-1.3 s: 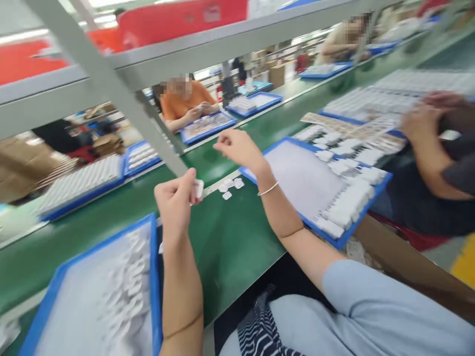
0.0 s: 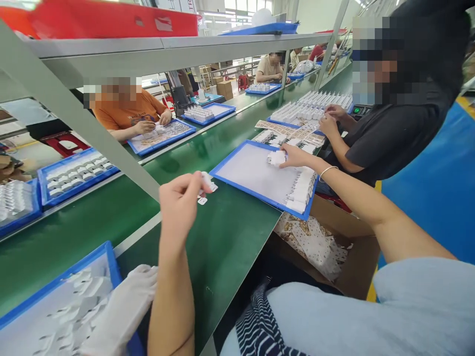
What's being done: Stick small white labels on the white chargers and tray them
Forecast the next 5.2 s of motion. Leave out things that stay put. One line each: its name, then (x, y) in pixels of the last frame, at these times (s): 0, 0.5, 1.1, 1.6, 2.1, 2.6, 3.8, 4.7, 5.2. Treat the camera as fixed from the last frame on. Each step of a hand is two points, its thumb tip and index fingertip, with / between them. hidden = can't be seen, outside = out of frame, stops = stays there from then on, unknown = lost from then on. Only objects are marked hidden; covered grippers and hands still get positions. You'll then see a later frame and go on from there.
pair of white USB chargers: (277, 157) (241, 178) (202, 191) (181, 220) (151, 194) (153, 197) (160, 195) (158, 197) (155, 197)
small white Fibaks label: (207, 181) (199, 177) (185, 169) (165, 192) (170, 172) (162, 183) (169, 183) (169, 185) (165, 183)
small white Fibaks label: hidden hidden hidden hidden (133, 176) (133, 176) (144, 175) (142, 177) (137, 177)
left hand: (201, 177)/(210, 193) (238, 190)/(240, 170) (226, 192)/(211, 173) (203, 228)/(194, 208) (173, 191)/(155, 172) (174, 191)/(157, 171) (180, 188)/(167, 169) (179, 191)/(167, 170) (175, 188)/(165, 169)
right hand: (279, 168)/(279, 154) (239, 193)/(240, 178) (214, 175)/(212, 180) (166, 194)/(172, 191) (174, 169)/(168, 160) (167, 178)/(164, 172) (173, 178)/(172, 175) (167, 185)/(182, 173) (165, 178)/(180, 176)

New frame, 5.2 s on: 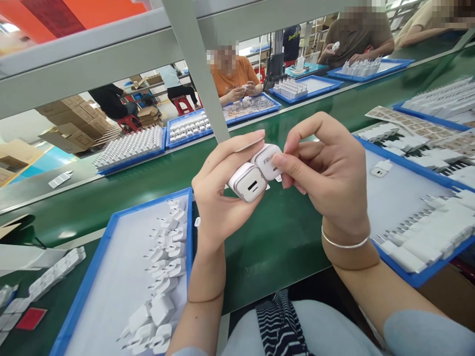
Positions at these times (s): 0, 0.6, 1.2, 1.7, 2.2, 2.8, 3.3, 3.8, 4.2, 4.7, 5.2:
pair of white USB chargers: (257, 175) (257, 173) (255, 171) (252, 168) (248, 166) (261, 177) (248, 156) (247, 159) (248, 159) (251, 159) (253, 160)
small white Fibaks label: (269, 162) (270, 163) (268, 161) (265, 158) (260, 157) (274, 174) (258, 149) (261, 150) stops
small white Fibaks label: (248, 146) (250, 148) (249, 145) (244, 140) (239, 139) (258, 149) (275, 132) (243, 161) (244, 164) (247, 166) (249, 166)
left hand: (278, 172)/(282, 147) (291, 184)/(280, 151) (296, 190)/(278, 155) (288, 185)/(269, 146) (282, 187)/(263, 144) (281, 194)/(278, 170) (269, 164)/(258, 140) (260, 160)/(258, 141) (263, 161)/(260, 143) (268, 164)/(262, 145) (269, 164)/(264, 150)
right hand: (274, 156)/(288, 159) (266, 163)/(290, 160) (267, 163)/(289, 163) (278, 158)/(285, 149) (263, 176)/(278, 147) (260, 145)/(265, 149) (275, 138)/(280, 126) (246, 165)/(249, 151) (247, 168)/(248, 153) stops

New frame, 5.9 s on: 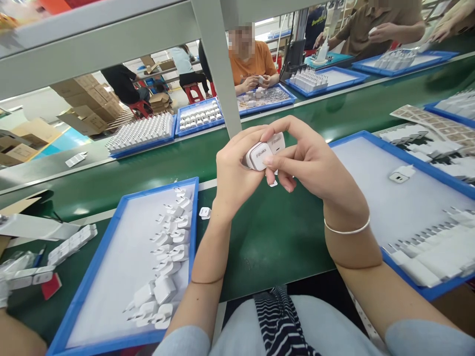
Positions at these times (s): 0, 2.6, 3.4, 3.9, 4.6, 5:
left hand: (271, 157)/(276, 138) (187, 182)/(181, 177) (289, 189)/(285, 177) (416, 252)/(420, 232) (357, 226)/(352, 205) (350, 217)/(342, 198)
right hand: (260, 157)/(265, 143) (287, 181)/(271, 175) (349, 277)/(324, 257) (428, 174)/(440, 156) (421, 185)/(415, 176) (421, 183)/(415, 180)

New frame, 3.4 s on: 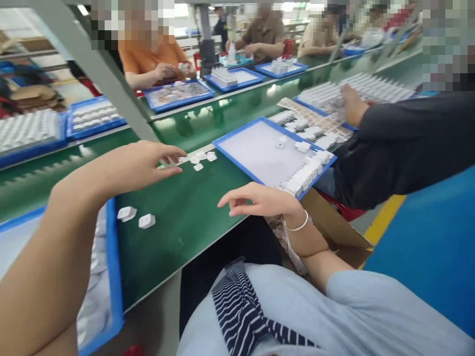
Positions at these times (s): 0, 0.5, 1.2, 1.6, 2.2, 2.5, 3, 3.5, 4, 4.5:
pair of white USB chargers: hidden hidden (292, 148) (294, 150) (298, 150) (300, 149) (300, 146) (280, 133) (207, 144) (122, 121)
left hand: (181, 166)/(185, 160) (239, 179)/(247, 169) (202, 172)/(210, 163) (204, 170)/(209, 161) (207, 171)/(211, 161) (203, 171)/(208, 161) (201, 171)/(206, 161) (223, 162)/(225, 142) (210, 146)/(211, 132) (142, 135)/(125, 114)
right hand: (229, 215)/(219, 211) (291, 145)/(295, 133) (290, 152)/(288, 148) (288, 151)/(288, 151) (299, 157)/(296, 150) (300, 155)/(300, 152) (298, 147)/(300, 143) (271, 148)/(277, 133) (202, 156)/(204, 127) (143, 138)/(138, 109)

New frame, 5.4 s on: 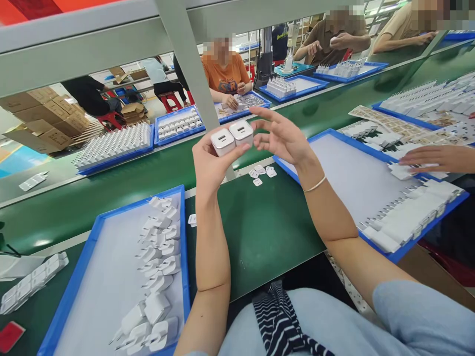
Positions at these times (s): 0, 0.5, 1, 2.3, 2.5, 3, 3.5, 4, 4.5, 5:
pair of white USB chargers: (232, 136) (233, 136) (236, 136) (242, 138) (240, 139) (255, 150) (249, 143) (253, 148) stops
small white Fibaks label: hidden (253, 174) hidden (253, 174) (250, 171) (261, 122) (284, 114) (269, 138) (266, 142) (265, 143)
small white Fibaks label: hidden hidden hidden (253, 175) (250, 172) (255, 126) (245, 115) (248, 116) (251, 120) (251, 122)
left hand: (252, 150)/(236, 129) (253, 148)/(236, 129) (257, 149)/(240, 129) (262, 152)/(247, 132) (259, 151)/(244, 133) (270, 169)/(264, 142) (275, 157)/(257, 127) (280, 165)/(261, 130) (275, 161)/(272, 132) (270, 157)/(270, 133)
right hand: (257, 131)/(243, 116) (252, 174)/(252, 168) unknown

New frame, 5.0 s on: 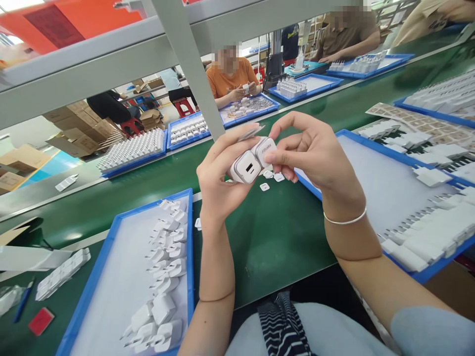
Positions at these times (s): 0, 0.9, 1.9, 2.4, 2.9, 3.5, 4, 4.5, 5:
pair of white USB chargers: (254, 161) (255, 162) (243, 161) (253, 163) (256, 157) (249, 158) (252, 160) (256, 163) (260, 164)
small white Fibaks label: (266, 152) (267, 154) (257, 156) (267, 160) (270, 153) hidden hidden hidden hidden
small white Fibaks label: (251, 132) (255, 135) (248, 134) (258, 137) (267, 129) (257, 155) (252, 161) (256, 165) (260, 167)
left hand: (271, 166)/(270, 143) (281, 177)/(274, 146) (267, 181)/(254, 146) (277, 187)/(265, 150) (278, 181)/(268, 150) (280, 167)/(263, 137) (278, 162)/(271, 142) (288, 178)/(276, 150) (282, 170)/(279, 152)
right hand: (262, 161)/(274, 140) (259, 163)/(275, 147) (275, 124)/(271, 154) (271, 130)/(286, 153) (270, 129)/(277, 138) (262, 158)/(260, 142) (256, 163)/(255, 149) (257, 169)/(265, 152) (257, 174)/(283, 151)

